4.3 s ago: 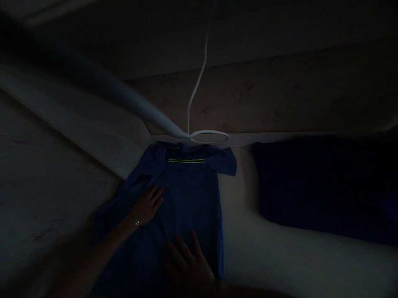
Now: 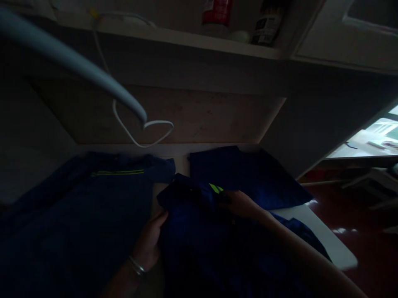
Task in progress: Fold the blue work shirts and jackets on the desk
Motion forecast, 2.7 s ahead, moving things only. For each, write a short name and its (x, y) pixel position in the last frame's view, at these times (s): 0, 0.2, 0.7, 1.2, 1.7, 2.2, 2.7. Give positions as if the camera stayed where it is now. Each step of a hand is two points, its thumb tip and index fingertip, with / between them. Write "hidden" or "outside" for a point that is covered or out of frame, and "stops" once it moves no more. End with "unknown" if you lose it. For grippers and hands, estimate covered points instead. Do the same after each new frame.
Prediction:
navy work shirt with wide reflective stripe: (208, 244) (171, 244) outside (78, 231) (93, 228) (102, 212) (84, 226)
left hand: (170, 210)/(171, 206) (116, 229)/(115, 221) unknown
right hand: (220, 205)/(219, 195) (206, 194)/(201, 191) (122, 208)/(89, 224) (135, 161)/(131, 152) (125, 213)/(118, 205) (185, 176)/(187, 163) (115, 211)/(111, 205)

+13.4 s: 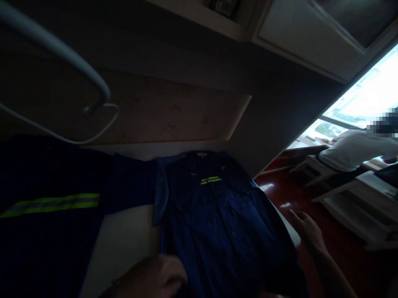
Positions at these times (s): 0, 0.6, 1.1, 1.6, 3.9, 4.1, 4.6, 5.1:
navy work shirt with chest logos: (224, 228) (216, 237) (199, 262) (205, 291) (7, 249) outside stops
lighter blue work shirt with thin stripes: (161, 190) (161, 190) (161, 190) (161, 190) (161, 190) (161, 190) (195, 183) (201, 182)
left hand: (184, 272)/(189, 272) (175, 196)/(176, 200) unknown
right hand: (286, 210)/(286, 215) (242, 175)/(240, 175) (267, 198)/(267, 191) (230, 212)/(228, 210) (110, 163)/(107, 154) (141, 183)/(139, 174) (226, 170)/(231, 165) (229, 169)/(229, 170)

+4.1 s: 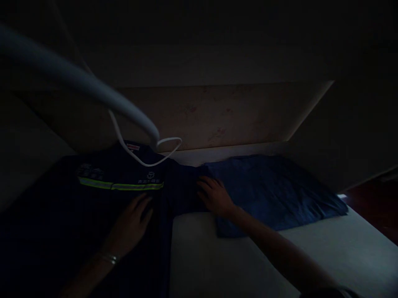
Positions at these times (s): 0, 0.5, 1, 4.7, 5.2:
lighter blue work shirt with thin stripes: (274, 192) (261, 196) (264, 194) hidden (88, 271)
left hand: (150, 209)/(150, 198) (229, 205)/(225, 199) (230, 189)/(228, 191) unknown
right hand: (201, 191)/(198, 182) (291, 179)/(297, 172) (294, 178)/(293, 178) unknown

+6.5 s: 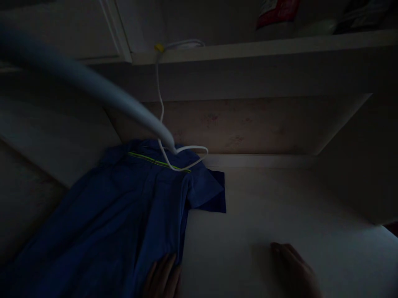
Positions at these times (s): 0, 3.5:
right hand: (273, 247)/(267, 243) outside/(304, 280)

